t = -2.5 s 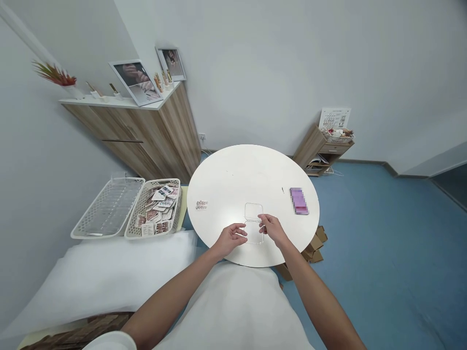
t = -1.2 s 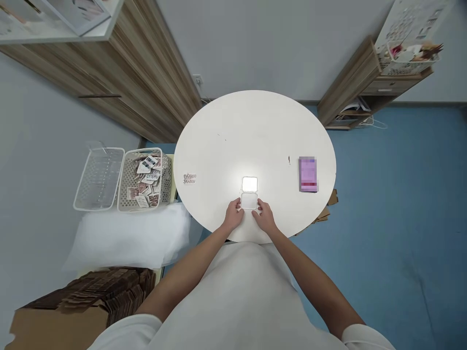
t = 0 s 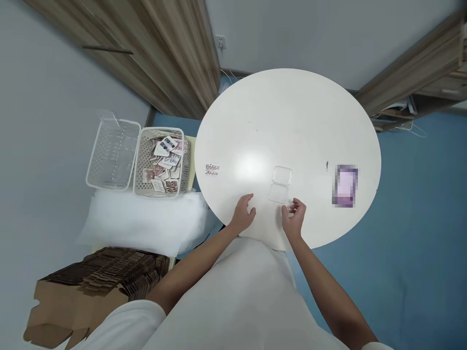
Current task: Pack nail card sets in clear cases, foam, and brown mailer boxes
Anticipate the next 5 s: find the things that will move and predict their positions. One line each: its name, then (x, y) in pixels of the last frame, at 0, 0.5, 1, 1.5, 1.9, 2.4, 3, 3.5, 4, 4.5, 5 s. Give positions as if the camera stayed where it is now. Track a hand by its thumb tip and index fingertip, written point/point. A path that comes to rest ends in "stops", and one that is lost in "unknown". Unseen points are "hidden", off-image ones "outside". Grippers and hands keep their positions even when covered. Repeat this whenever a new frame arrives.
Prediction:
clear hinged plastic case: (279, 186) (279, 186) (279, 186) (279, 186) (279, 186) (279, 186) (279, 186) (280, 188) (279, 209) (277, 231) (279, 239)
card of pink press-on nails: (212, 170) (213, 170) (213, 169) (245, 187) (278, 197) (279, 192) (279, 193) (279, 197) (277, 219) (271, 243) (279, 242)
left hand: (252, 207)/(253, 193) (210, 178)/(207, 160) (209, 177)/(209, 162) (238, 194)/(241, 177) (270, 205)/(274, 187) (270, 201)/(276, 184) (270, 203)/(270, 183) (268, 199)/(269, 192) (268, 220)/(266, 210) (259, 237)/(261, 226) (266, 235)/(268, 226)
right hand: (284, 207)/(292, 198) (218, 178)/(222, 164) (218, 177)/(221, 164) (249, 196)/(253, 179) (281, 207)/(284, 190) (282, 203)/(284, 187) (281, 203)/(287, 185) (283, 203)/(285, 189) (293, 215)/(287, 207) (291, 234)/(286, 219) (303, 241)/(292, 223)

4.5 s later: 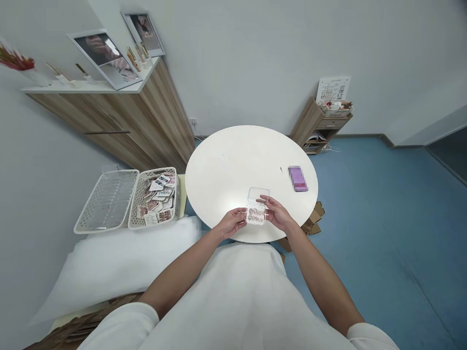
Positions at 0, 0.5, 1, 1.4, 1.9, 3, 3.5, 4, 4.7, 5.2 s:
clear hinged plastic case: (257, 206) (260, 209) (268, 205) (272, 204) (250, 209) (198, 186) stops
card of pink press-on nails: (255, 215) (260, 210) (268, 207) (272, 204) (250, 209) (198, 187) stops
left hand: (247, 215)/(247, 212) (251, 212)/(251, 208) (259, 207)/(261, 205) (268, 212)/(264, 209) (248, 217)/(242, 211) (198, 198)/(191, 188) (200, 201)/(188, 192) (209, 221)/(197, 214) (171, 257)/(166, 255) (158, 250)/(154, 251)
right hand: (266, 203)/(261, 198) (274, 202)/(265, 198) (278, 207)/(277, 201) (281, 206)/(279, 200) (256, 211)/(257, 206) unknown

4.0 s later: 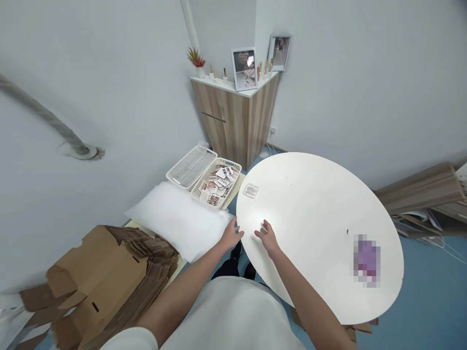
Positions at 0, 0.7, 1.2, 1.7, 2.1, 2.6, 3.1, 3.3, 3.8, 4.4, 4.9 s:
white foam wrapping sheet: (179, 219) (179, 219) (179, 219) (180, 216) (180, 218) (174, 220) (212, 205) (248, 209) (291, 233) stops
left hand: (243, 232)/(238, 217) (203, 238)/(200, 232) (198, 225)/(195, 221) (196, 232)/(195, 226) (198, 236)/(195, 226) (199, 234)/(193, 224) (211, 219)/(202, 219) (242, 225)/(231, 214) (280, 237)/(279, 243) (282, 242)/(282, 226) (281, 257)/(281, 241)
right hand: (256, 231)/(264, 220) (219, 240)/(224, 228) (200, 222)/(205, 212) (200, 219)/(203, 210) (202, 214)/(202, 214) (199, 207)/(196, 204) (239, 207)/(238, 198) (280, 224)/(286, 213) (313, 280)/(317, 265) (299, 267)/(305, 253) (300, 265)/(306, 253)

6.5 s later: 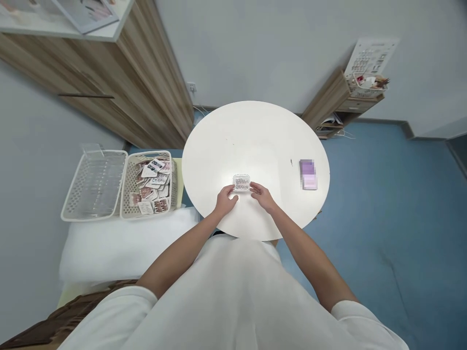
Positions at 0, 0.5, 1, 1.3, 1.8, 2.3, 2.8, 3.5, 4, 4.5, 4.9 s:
clear hinged plastic case: (242, 184) (264, 203) (264, 214) (262, 215) (262, 217) hidden hidden hidden hidden hidden hidden
card of pink press-on nails: (242, 184) (264, 204) (264, 214) (262, 216) (262, 217) hidden hidden hidden hidden hidden hidden
white foam wrapping sheet: (248, 183) (248, 183) (248, 183) (255, 183) (259, 188) (262, 193) (259, 193) (253, 191) (255, 193) (252, 201) (250, 196)
left hand: (236, 197)/(235, 185) (258, 217)/(257, 205) (259, 228)/(258, 215) (261, 229)/(261, 212) (255, 222)/(262, 214) (255, 228)/(260, 222) (262, 220)/(260, 219) (246, 202)/(245, 195) (262, 218)/(263, 204) (262, 234)/(258, 224) (262, 221)/(259, 211)
right hand: (253, 195)/(251, 183) (276, 214)/(270, 206) (271, 225)/(267, 215) (267, 224)/(263, 213) (266, 226)/(265, 214) (273, 230)/(269, 221) (274, 218)/(270, 213) (270, 207)/(269, 209) (270, 211)/(266, 205) (266, 234)/(262, 225) (266, 218)/(261, 213)

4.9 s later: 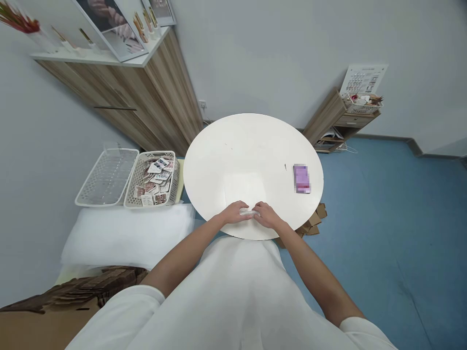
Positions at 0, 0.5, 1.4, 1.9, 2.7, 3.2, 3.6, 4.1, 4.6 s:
white foam wrapping sheet: (245, 199) (246, 199) (246, 209) (246, 211) (248, 207) (248, 206) (253, 210) (251, 207) (250, 208)
left hand: (251, 217)/(250, 209) (238, 206)/(237, 206) (240, 227)/(245, 215) (238, 216)/(238, 211) (239, 218)/(248, 208) (237, 224)/(250, 212) (252, 232)/(263, 220) (245, 216)/(232, 209) (243, 215)/(243, 217)
right hand: (256, 216)/(252, 212) (259, 203)/(256, 201) (251, 227)/(250, 219) (254, 214)/(255, 219) (263, 214)/(273, 207) (260, 214)/(269, 209) (268, 213)/(269, 211) (261, 214)/(261, 207) (257, 212)/(254, 205)

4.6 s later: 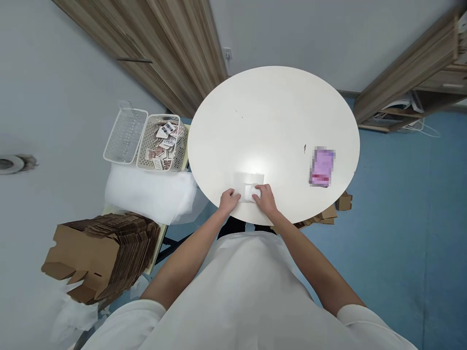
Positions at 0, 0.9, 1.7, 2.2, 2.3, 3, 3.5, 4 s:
white foam wrapping sheet: (249, 190) (247, 186) (238, 203) (242, 191) (243, 190) (245, 185) (215, 165) (190, 139)
left hand: (240, 196)/(240, 197) (251, 201)/(253, 189) (241, 210)/(247, 201) (242, 194)/(242, 189) (242, 192)/(242, 187) (241, 191)/(236, 191) (215, 174)/(215, 174) (193, 155)/(194, 150)
right hand: (255, 195)/(255, 188) (255, 194)/(251, 184) (245, 211)/(245, 200) (250, 194)/(249, 188) (252, 189)/(250, 182) (252, 192)/(255, 192) (227, 173)/(230, 173) (205, 151)/(209, 149)

